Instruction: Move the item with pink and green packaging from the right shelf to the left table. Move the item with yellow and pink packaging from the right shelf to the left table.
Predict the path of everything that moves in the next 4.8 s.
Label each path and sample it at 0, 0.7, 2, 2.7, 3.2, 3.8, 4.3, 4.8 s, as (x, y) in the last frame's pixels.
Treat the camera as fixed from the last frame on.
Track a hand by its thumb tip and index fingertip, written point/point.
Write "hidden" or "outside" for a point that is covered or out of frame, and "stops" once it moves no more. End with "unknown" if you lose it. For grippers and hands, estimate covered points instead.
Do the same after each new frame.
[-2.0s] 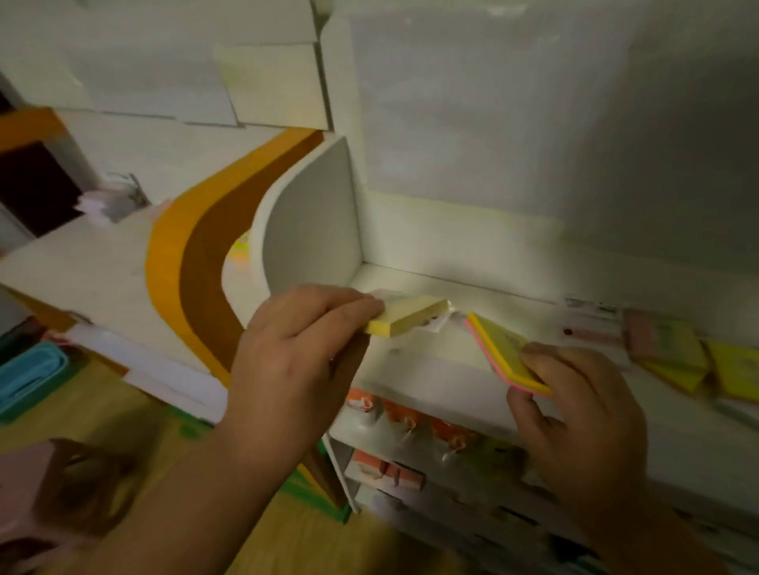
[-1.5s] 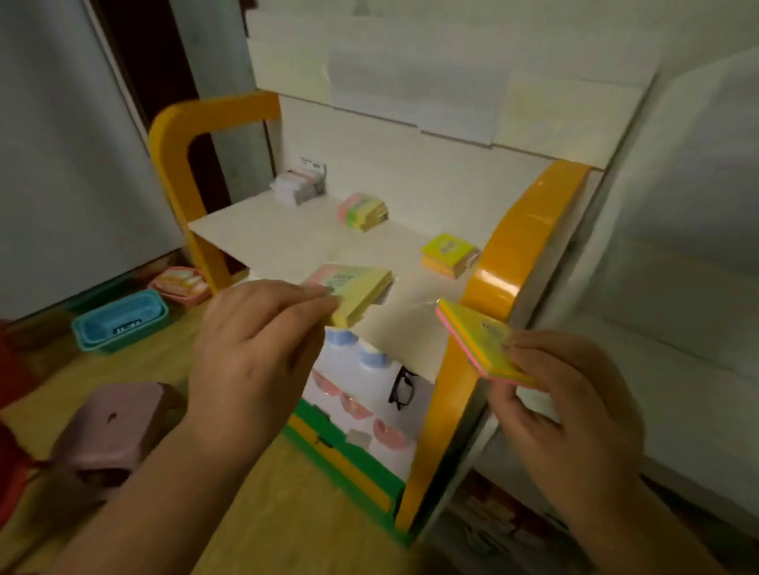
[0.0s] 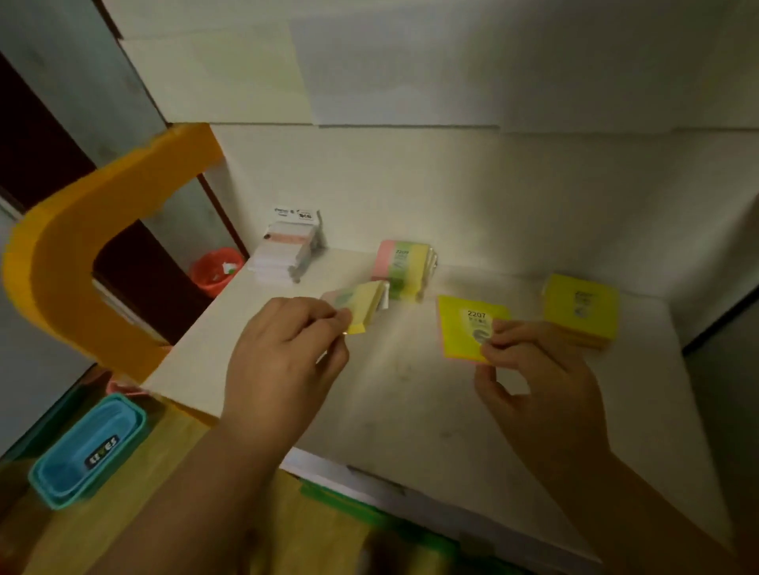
pink and green sticky note pack: (356, 303) (403, 254) stops
yellow and pink sticky note pack: (473, 328) (626, 347) (584, 301) stops
left hand: (337, 331)/(339, 317) (399, 280)/(397, 272) (575, 291)/(601, 250) unknown
right hand: (488, 354)/(491, 357) (626, 376)/(631, 373) outside unknown

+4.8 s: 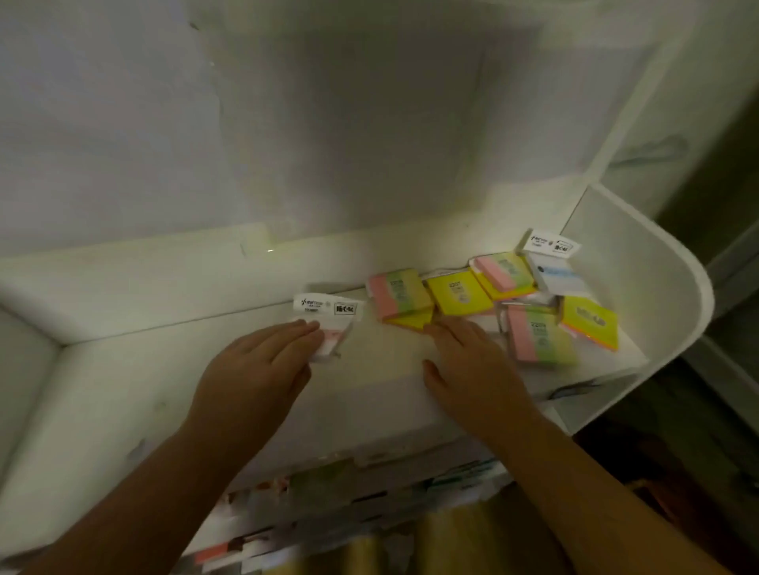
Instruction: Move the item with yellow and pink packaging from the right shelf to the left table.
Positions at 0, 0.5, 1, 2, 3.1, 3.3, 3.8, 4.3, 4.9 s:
white sticky note pack with pink stripe: (326, 327) (316, 344) (192, 407) hidden hidden outside outside outside outside
pink and green sticky note pack: (398, 293) (389, 300) (359, 296) hidden outside outside outside outside outside
left hand: (303, 365)/(313, 334) (296, 390)/(297, 354) (167, 462)/(159, 432) unknown
right hand: (431, 367)/(431, 334) (407, 334)/(407, 319) (387, 312)/(376, 291) unknown

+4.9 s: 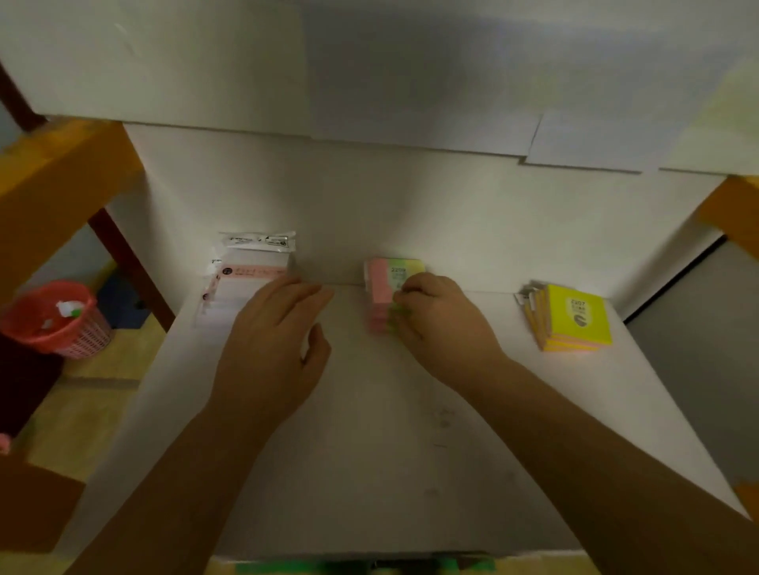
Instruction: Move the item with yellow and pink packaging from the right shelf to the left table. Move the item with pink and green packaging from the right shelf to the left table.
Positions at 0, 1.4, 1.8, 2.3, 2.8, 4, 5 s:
left hand: (312, 329)/(321, 290) outside outside outside outside outside outside
right hand: (397, 317)/(401, 307) outside outside outside outside outside outside

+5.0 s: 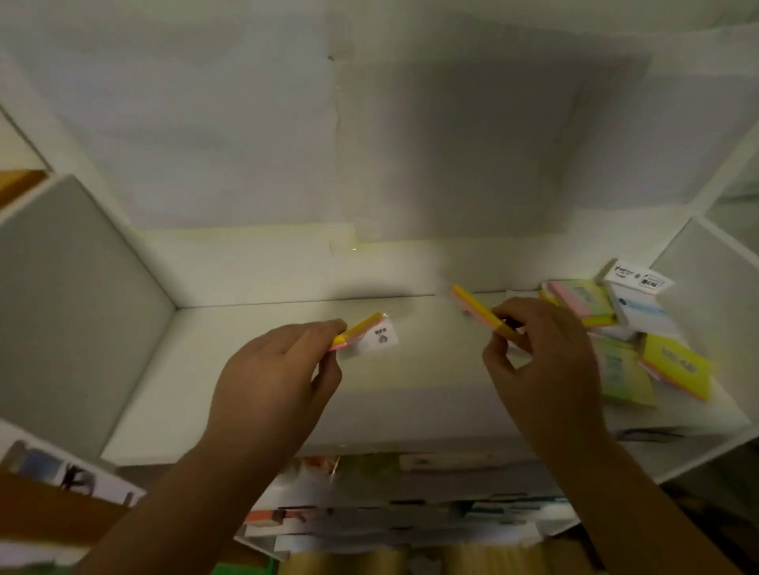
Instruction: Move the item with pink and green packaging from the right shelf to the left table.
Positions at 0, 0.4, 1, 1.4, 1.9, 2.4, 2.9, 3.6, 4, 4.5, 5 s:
yellow and pink sticky note pack: (358, 331) outside outside outside outside outside outside outside hidden hidden hidden
yellow and pink sticky note pack: (489, 315) (153, 353) outside outside outside outside outside outside outside outside outside
left hand: (333, 355)/(341, 328) outside outside outside outside outside outside outside outside outside outside
right hand: (497, 333)/(503, 316) (105, 396)/(132, 368) outside outside outside outside outside outside outside outside outside

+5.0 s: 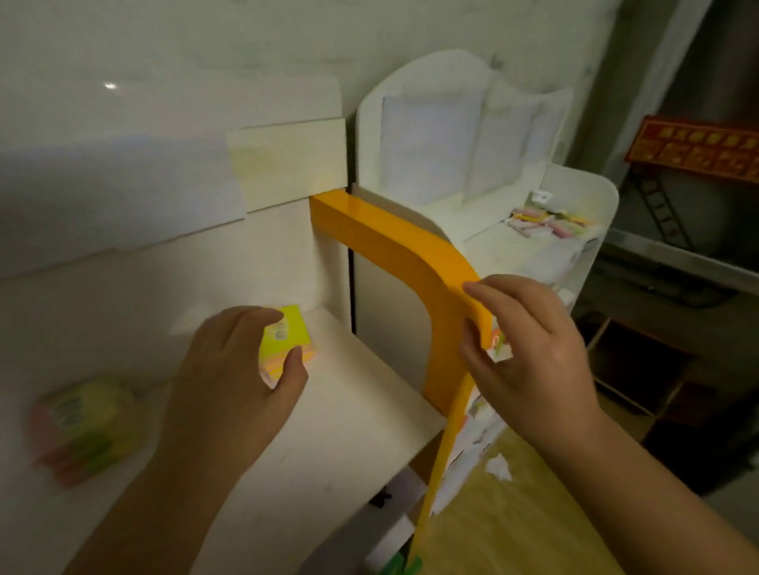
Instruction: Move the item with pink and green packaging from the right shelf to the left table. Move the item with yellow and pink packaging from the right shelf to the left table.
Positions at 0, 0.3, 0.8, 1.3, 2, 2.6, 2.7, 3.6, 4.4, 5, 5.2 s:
pink and green sticky note pack: (563, 228) (563, 228) (563, 228) (563, 228) (563, 228) (561, 226) (560, 225) (610, 210) (542, 225) (562, 249) (605, 299)
white sticky note pack with pink stripe: (529, 228) (529, 228) (529, 228) (529, 228) (529, 228) (529, 228) (529, 228) (533, 222) (529, 231) (611, 245) (598, 368)
left hand: (288, 351)/(272, 323) (549, 329)/(530, 294) (655, 353)/(641, 323) (624, 272)/(612, 258) (552, 246)/(541, 238) (543, 235)/(531, 224) (546, 234)/(534, 224) (538, 232)/(532, 228) (539, 247)/(526, 237) (618, 281)/(623, 249) (617, 424)/(616, 376)
right hand: (469, 316)/(470, 283) (662, 345)/(666, 306) (750, 368)/(737, 334) (711, 314)/(703, 293) (640, 244)/(640, 230) (575, 236)/(569, 231) (576, 235)/(572, 231) (614, 220)/(613, 212) (548, 228)/(543, 222) (569, 248)/(558, 242) (614, 293)/(588, 283)

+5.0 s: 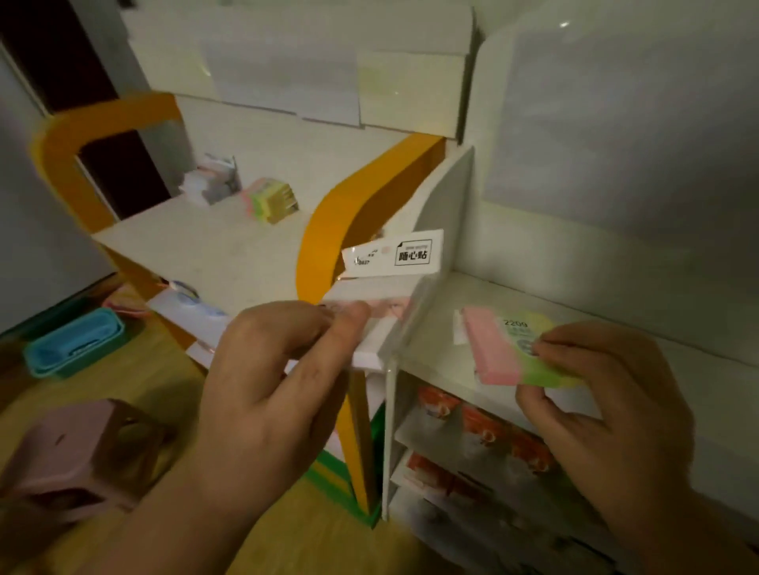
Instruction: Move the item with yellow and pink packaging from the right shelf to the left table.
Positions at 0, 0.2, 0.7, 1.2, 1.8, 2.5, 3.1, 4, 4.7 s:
pink and green sticky note pack: (515, 347) (312, 337) (156, 318) (147, 263) (205, 214) (227, 172) (242, 163) (227, 164) hidden
white sticky note pack with pink stripe: (379, 302) (173, 291) (10, 319) (60, 253) (133, 204) (198, 148) (200, 157) (172, 146) hidden
left hand: (340, 342)/(343, 296) (157, 341)/(155, 296) (3, 360)/(21, 332) (51, 284)/(65, 273) (111, 221)/(127, 212) (196, 164)/(203, 160) (197, 182)/(212, 174) (215, 160)/(227, 143) (293, 373)/(340, 334)
right hand: (535, 364)/(547, 348) (332, 350)/(355, 329) (174, 324)/(184, 317) (164, 273)/(166, 266) (219, 221)/(224, 215) (244, 193)/(247, 191) (257, 185)/(256, 179) (238, 189)/(248, 169) (326, 551)/(403, 548)

